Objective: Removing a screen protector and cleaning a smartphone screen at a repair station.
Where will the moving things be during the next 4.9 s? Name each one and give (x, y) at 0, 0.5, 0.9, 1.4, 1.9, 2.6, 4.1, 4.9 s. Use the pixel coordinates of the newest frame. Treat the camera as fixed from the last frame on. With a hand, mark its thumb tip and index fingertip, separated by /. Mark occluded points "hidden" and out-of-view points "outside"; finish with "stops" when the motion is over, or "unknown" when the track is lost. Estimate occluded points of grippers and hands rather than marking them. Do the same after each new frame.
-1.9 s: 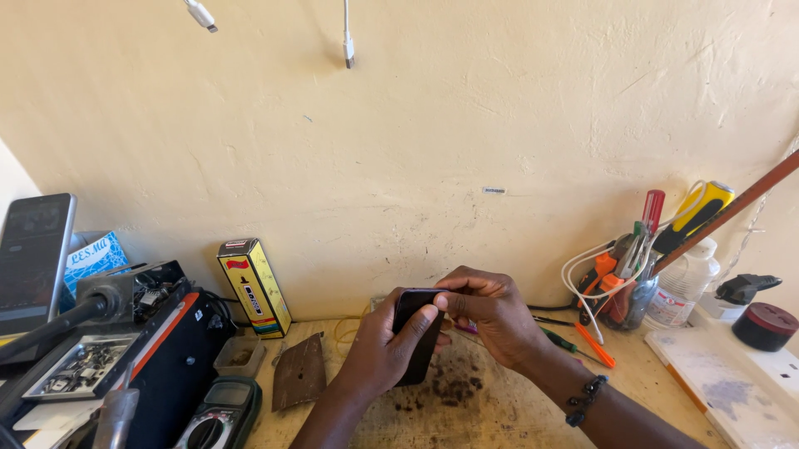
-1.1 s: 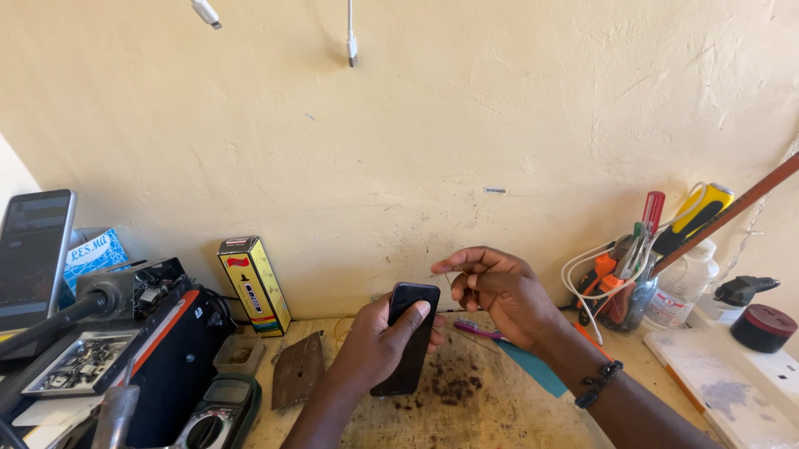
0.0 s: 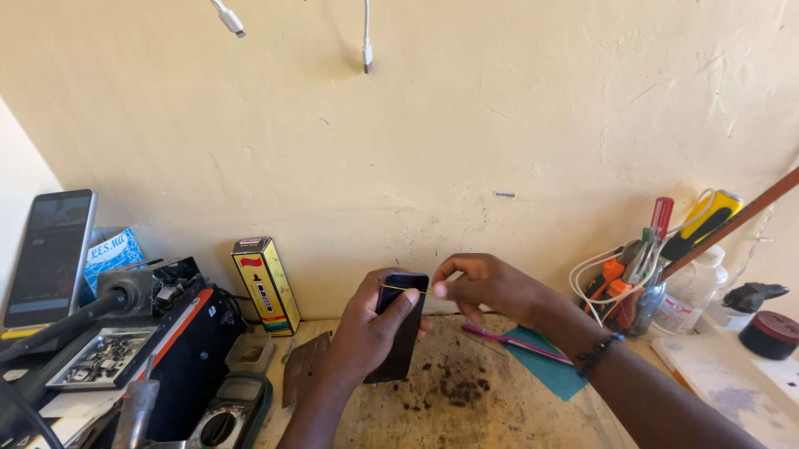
black smartphone: (397, 328) (381, 326) (417, 387) (398, 334) (383, 325) (418, 378) (406, 360) (402, 333)
yellow rubber band: (407, 289) (418, 279) (449, 343) (415, 285) (397, 272) (449, 330) (429, 310) (405, 283)
left hand: (416, 295)/(415, 277) (392, 281)/(415, 296) (454, 351)/(462, 363) (407, 289)/(420, 296) (389, 281)/(417, 292) (458, 337)/(459, 327) (432, 319)/(444, 327) (418, 287)/(426, 299)
right hand: (434, 292)/(435, 294) (478, 282)/(475, 293) (421, 313)/(418, 324) (477, 284)/(468, 277) (493, 263)/(481, 278) (418, 307)/(422, 320) (452, 311)/(451, 317) (437, 292)/(417, 273)

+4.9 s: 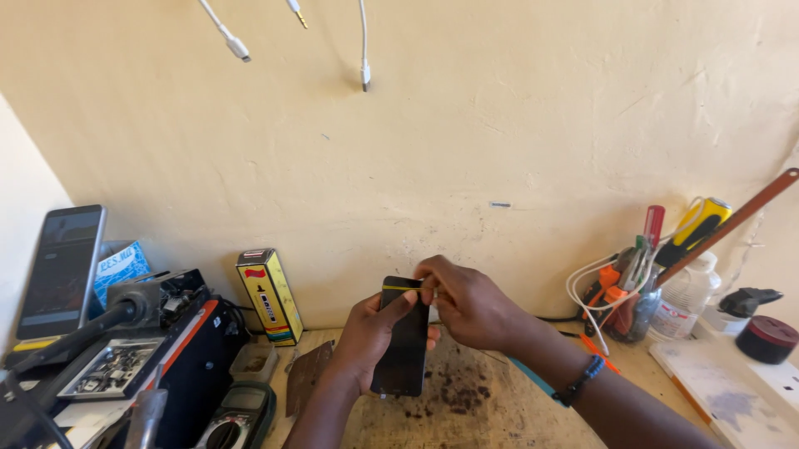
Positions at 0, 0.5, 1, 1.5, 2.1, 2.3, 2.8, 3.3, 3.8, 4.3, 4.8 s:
black smartphone: (401, 337) (402, 334) (408, 339) (402, 330) (404, 355) (403, 363) (396, 342) (400, 347) (397, 344) (403, 348) (400, 371)
yellow rubber band: (403, 288) (411, 285) (416, 288) (407, 277) (426, 313) (429, 319) (404, 292) (412, 293) (407, 290) (418, 298) (428, 326)
left hand: (416, 291)/(423, 303) (410, 291)/(425, 301) (415, 292)/(436, 302) (404, 284)/(431, 296) (431, 321)/(439, 325) (436, 328)/(434, 337) (407, 295)/(427, 311) (413, 302)/(438, 312) (408, 294)/(430, 310) (418, 306)/(432, 313) (436, 336)/(442, 344)
right hand: (434, 296)/(414, 278) (450, 293)/(448, 297) (450, 297)/(429, 274) (450, 261)/(448, 257) (422, 298)/(436, 299) (423, 307)/(432, 305) (436, 297)/(442, 292) (451, 281)/(435, 278) (448, 285)/(446, 287) (435, 268)/(450, 277) (415, 308)/(424, 306)

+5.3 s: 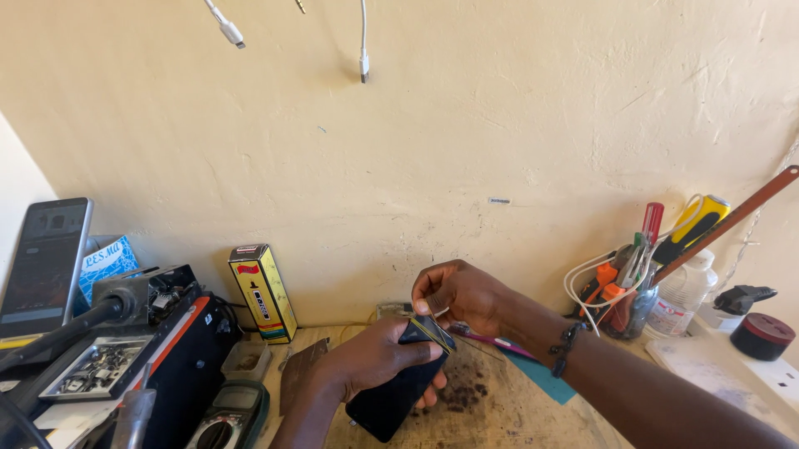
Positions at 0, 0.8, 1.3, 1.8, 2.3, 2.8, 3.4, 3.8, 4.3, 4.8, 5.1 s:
black smartphone: (399, 378) (401, 385) (387, 342) (394, 346) (392, 350) (393, 351) (396, 349) (391, 332) (345, 311) stops
yellow rubber band: (429, 332) (437, 341) (395, 293) (404, 298) (402, 301) (403, 302) (399, 300) (396, 285) (332, 267) (320, 276) (313, 284)
left hand: (440, 349)/(444, 354) (441, 351)/(448, 348) (370, 279)/(418, 290) (375, 284)/(417, 288) (373, 283)/(415, 289) (375, 284)/(419, 291) (385, 285)/(419, 310) (367, 273)/(408, 281) (298, 263)/(335, 250) (343, 276)/(348, 264) (340, 282)/(341, 270)
right hand: (413, 309)/(419, 308) (417, 325)/(411, 322) (422, 297)/(412, 282) (436, 293)/(422, 291) (426, 304)/(415, 293) (427, 302)/(416, 297) (412, 301)/(403, 283) (420, 285)/(415, 271) (387, 367)/(394, 369) (393, 358)/(400, 361) (427, 314)/(411, 313)

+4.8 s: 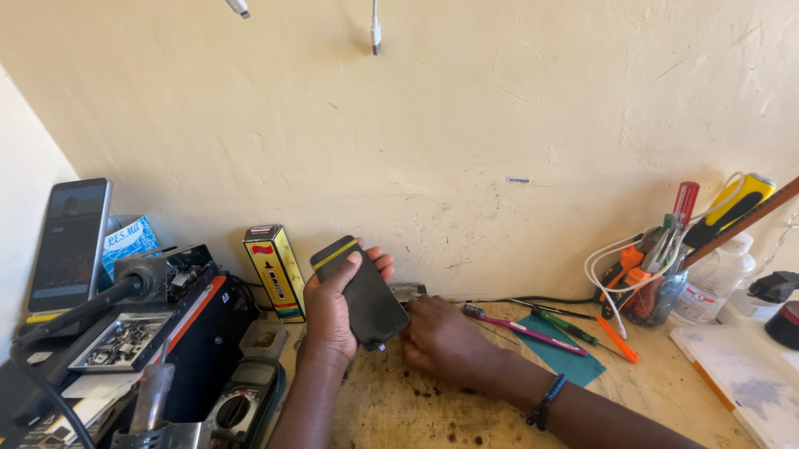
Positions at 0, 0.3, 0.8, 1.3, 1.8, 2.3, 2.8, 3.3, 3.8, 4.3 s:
black smartphone: (360, 292) (358, 294) (381, 296) (384, 294) (382, 292) (413, 287) (410, 340) (421, 331) (411, 323) (409, 323)
yellow rubber band: (335, 254) (328, 262) (348, 263) (352, 262) (349, 264) (371, 285) (380, 376) (413, 378) (408, 370) (395, 364)
yellow rubber band: hidden (411, 301) (396, 360) (396, 360) (396, 360) (396, 360) hidden hidden hidden hidden
yellow rubber band: hidden hidden hidden hidden hidden hidden hidden (437, 277) (461, 266) hidden
left hand: (358, 254)/(363, 242) (355, 261)/(356, 249) (378, 268)/(369, 253) (387, 275)/(371, 250) (390, 288)/(367, 252) (388, 278)/(386, 243) (426, 324)/(443, 331) (439, 287)/(462, 308) (425, 282)/(444, 278) (435, 286)/(445, 304)
right hand: (407, 336)/(414, 339) (442, 294)/(426, 292) (409, 310)/(401, 311) (410, 317)/(403, 310) (397, 347)/(401, 291) (437, 330)/(433, 265) (464, 321)/(411, 279) (444, 275)/(436, 280) (471, 265)/(449, 238) (413, 289)/(431, 254)

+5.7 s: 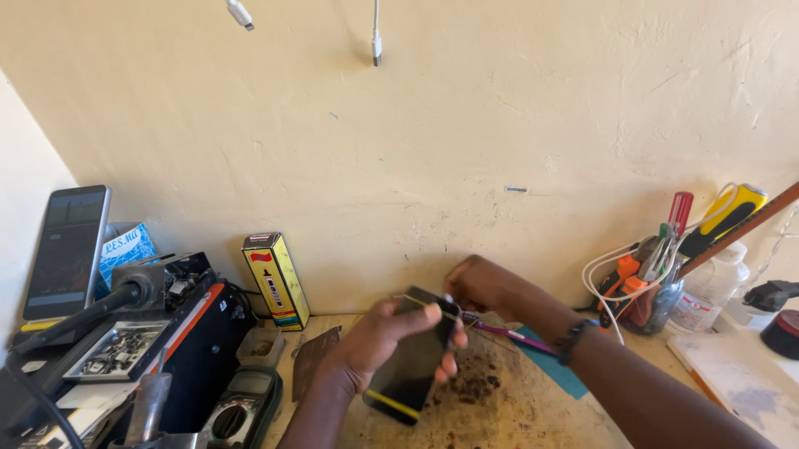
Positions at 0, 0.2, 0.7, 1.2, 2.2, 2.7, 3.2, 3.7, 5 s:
black smartphone: (411, 355) (428, 373) (401, 327) (386, 312) (403, 330) (396, 321) (392, 329) (412, 371) (398, 320)
yellow rubber band: (392, 404) (404, 418) (397, 373) (389, 356) (397, 376) (396, 366) (385, 378) (391, 405) (398, 365)
yellow rubber band: (429, 307) (453, 328) (411, 278) (392, 262) (411, 280) (420, 268) (402, 278) (459, 333) (409, 269)
left hand: (440, 312)/(456, 328) (463, 330)/(477, 352) (413, 280)/(432, 295) (384, 265)/(416, 276) (422, 284)/(439, 304) (399, 270)/(429, 283) (408, 284)/(435, 299) (455, 327)/(463, 339) (398, 265)/(429, 280)
right hand: (451, 297)/(458, 301) (422, 299)/(427, 296) (470, 277)/(462, 273) (493, 244)/(478, 256) (438, 278)/(431, 277) (472, 274)/(473, 280) (455, 283)/(464, 298) (412, 294)/(429, 308) (453, 279)/(435, 254)

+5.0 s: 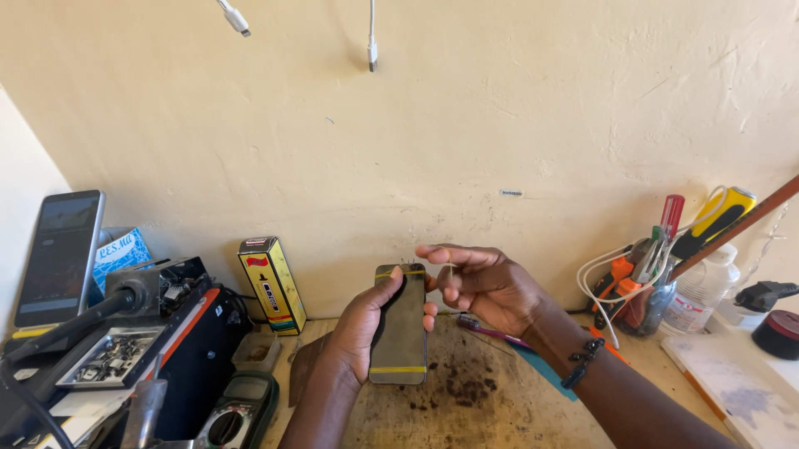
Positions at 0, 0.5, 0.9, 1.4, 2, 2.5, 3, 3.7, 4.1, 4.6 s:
black smartphone: (398, 324) (400, 327) (402, 326) (405, 354) (405, 370) (406, 373) (406, 375) (401, 374) (403, 378) (406, 379)
yellow rubber band: (398, 369) (399, 372) (403, 373) (386, 399) (382, 412) (382, 415) (381, 416) (377, 414) (380, 418) (381, 420)
yellow rubber band: (409, 273) (406, 276) (406, 275) (428, 308) (439, 323) (432, 324) (434, 326) (430, 323) (433, 329) (435, 331)
left hand: (398, 269)/(428, 284) (402, 273)/(437, 288) (403, 274)/(433, 288) (431, 310)/(437, 313) (441, 330)/(449, 330) (442, 334)/(446, 347) (447, 341)/(447, 375) (443, 335)/(444, 365) (445, 342)/(451, 362) (447, 346)/(450, 366)
right hand: (452, 283)/(435, 259) (452, 257)/(445, 246) (444, 244)/(446, 249) (416, 298)/(429, 296) (412, 313)/(419, 294) (417, 306)/(414, 299) (421, 315)/(416, 301) (418, 301)/(409, 298) (422, 305)/(414, 301) (426, 312)/(417, 308)

